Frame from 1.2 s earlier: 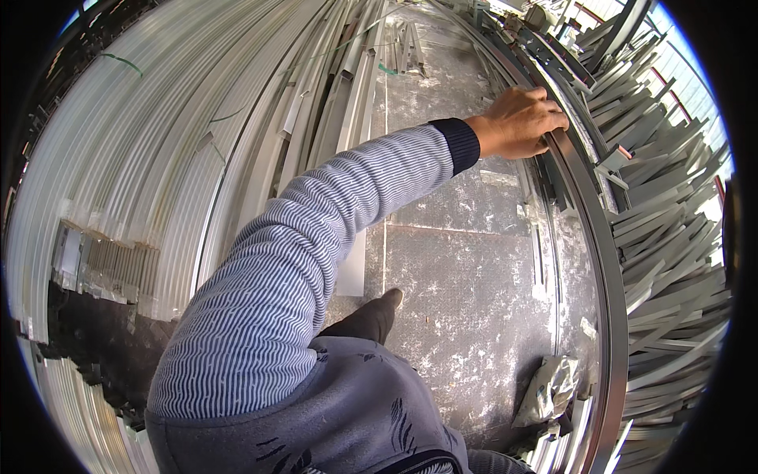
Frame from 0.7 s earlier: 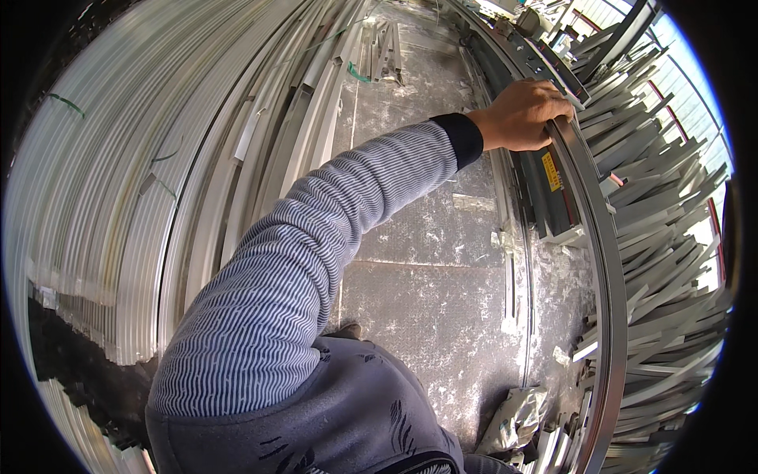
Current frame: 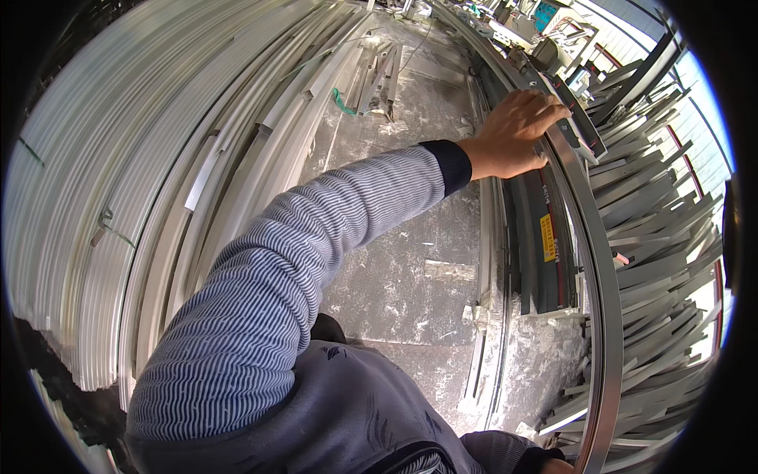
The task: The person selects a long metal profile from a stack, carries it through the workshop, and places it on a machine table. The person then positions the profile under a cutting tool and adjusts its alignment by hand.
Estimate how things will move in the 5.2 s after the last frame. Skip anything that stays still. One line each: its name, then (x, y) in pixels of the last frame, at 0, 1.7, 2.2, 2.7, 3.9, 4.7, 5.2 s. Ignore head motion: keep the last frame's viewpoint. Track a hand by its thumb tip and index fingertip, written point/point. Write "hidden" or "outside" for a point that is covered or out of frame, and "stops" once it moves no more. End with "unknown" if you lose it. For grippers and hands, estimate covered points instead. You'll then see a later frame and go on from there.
long silver metal profile: (605, 296) (514, 33) (517, 22) (501, 9) outside stops
left hand: (552, 157)/(568, 124) (506, 25)/(510, 20) (509, 13)/(512, 8) (495, 6)/(498, 1) outside stops

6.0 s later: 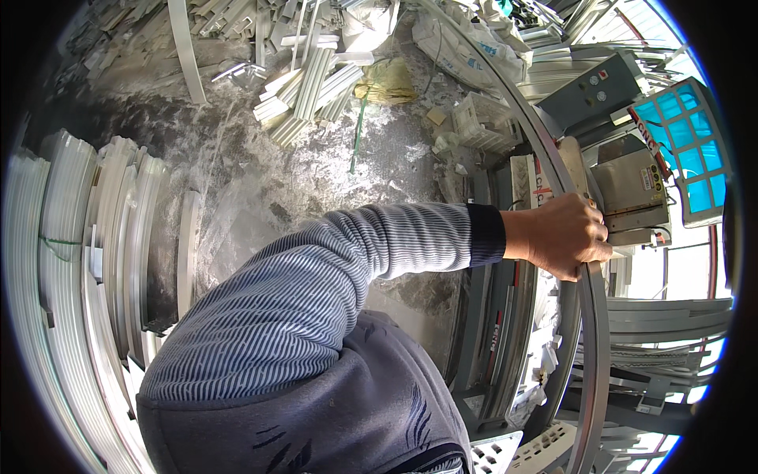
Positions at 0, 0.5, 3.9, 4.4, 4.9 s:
long silver metal profile: (596, 350) (592, 198) outside outside outside
left hand: (587, 262)/(590, 254) (571, 166)/(571, 156) outside outside outside
right hand: outside (636, 347)/(637, 326) unknown

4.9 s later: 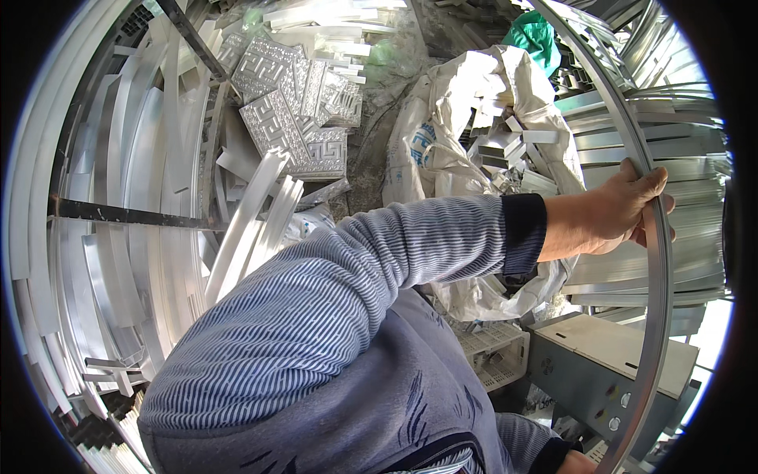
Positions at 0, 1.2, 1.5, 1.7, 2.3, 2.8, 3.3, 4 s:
long silver metal profile: (657, 320) (624, 101) (610, 39) (591, 2) outside outside outside outside
left hand: (657, 162)/(658, 184) (548, 50)/(558, 71) (397, 73)/(393, 75) (332, 85)/(325, 90) (320, 99)/(317, 106) (348, 27)/(345, 30) (390, 4)/(389, 7) outside

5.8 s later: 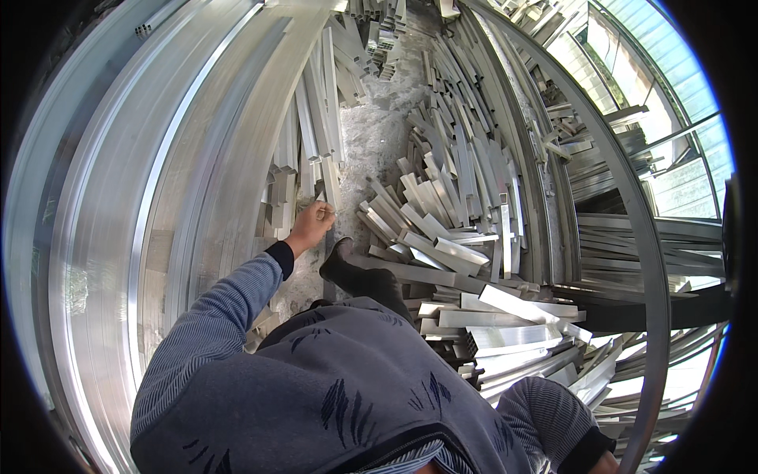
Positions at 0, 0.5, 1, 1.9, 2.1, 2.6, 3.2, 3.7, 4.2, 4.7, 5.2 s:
long silver metal profile: hidden hidden (608, 171) (559, 87) (534, 79) (507, 61) (496, 48) (485, 29) (492, 39) (516, 55) (528, 92)
left hand: (333, 217)/(330, 210) (549, 75)/(560, 40) (524, 25)/(529, 14) outside outside outside (467, 1)/outside (465, 4)/(467, 3) (484, 10)/(483, 8) (507, 22)/(504, 21) (497, 26)/(502, 25)

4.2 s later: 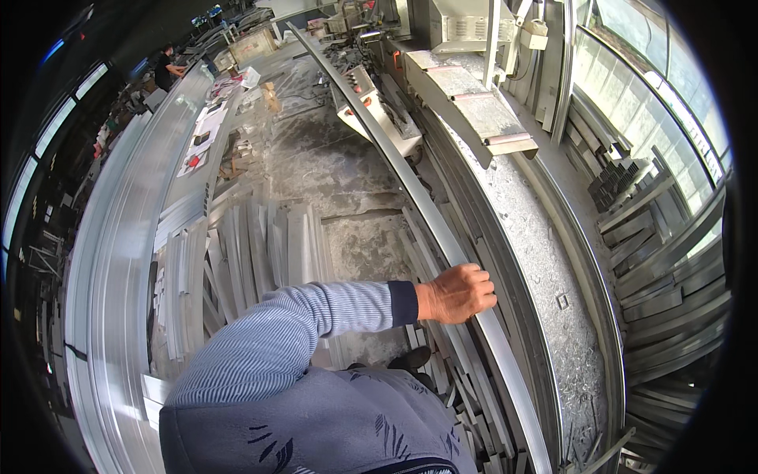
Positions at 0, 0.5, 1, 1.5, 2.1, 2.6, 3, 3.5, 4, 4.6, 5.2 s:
long silver metal profile: (512, 373) (576, 343) (595, 299) (572, 300) (576, 306) (573, 322) (572, 305) (584, 295) (597, 295) (564, 192) (564, 192)
left hand: (477, 302)/(472, 302) (557, 272)/(549, 270) (527, 260)/(540, 253) (332, 298)/(326, 293) (390, 264)/(385, 261) (393, 267)/(390, 263) (388, 288)/(384, 281) (331, 337)/(326, 337) (319, 349)/(319, 350) (302, 247)/(301, 240) (291, 206)/(294, 212)
right hand: outside (605, 407)/(607, 401) (623, 373)/(625, 363) (608, 356)/(609, 353) (602, 345)/(609, 342) (595, 343)/(599, 339) (597, 366)/(598, 360) (607, 362)/(605, 356) (609, 370)/(608, 359) (457, 304)/(459, 303) (416, 198)/(419, 201)

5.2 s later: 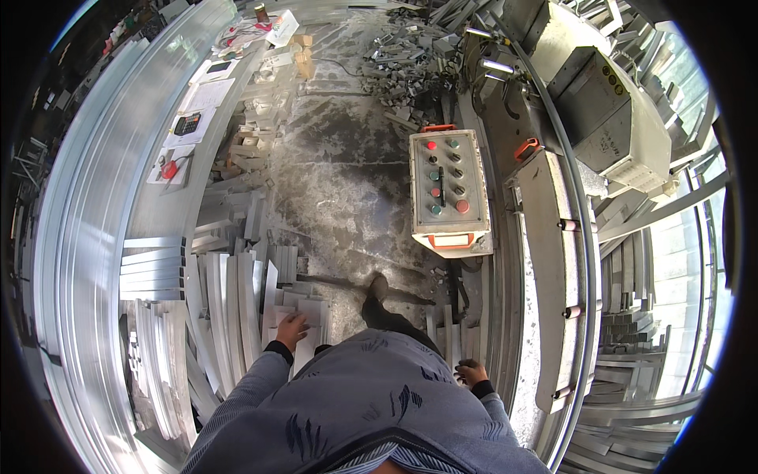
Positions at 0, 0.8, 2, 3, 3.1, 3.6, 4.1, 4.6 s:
long silver metal profile: (584, 373) (584, 373) (584, 145) (554, 55) (548, 51) (542, 47) (542, 48) (571, 125)
left hand: (303, 316)/(304, 315) (287, 218)/(290, 214) (348, 75)/(347, 76) (486, 29)/(486, 31) (496, 29)/(493, 33) (491, 26)/(489, 28) (491, 24)/(484, 27) (479, 17)/(479, 18)
right hand: (458, 367)/(458, 362) (487, 195)/(490, 193) (530, 89)/(535, 90) (516, 59)/(518, 58) (512, 51)/(514, 50) (520, 57)/(523, 48) (528, 82)/(532, 79) (520, 75)/(526, 77)

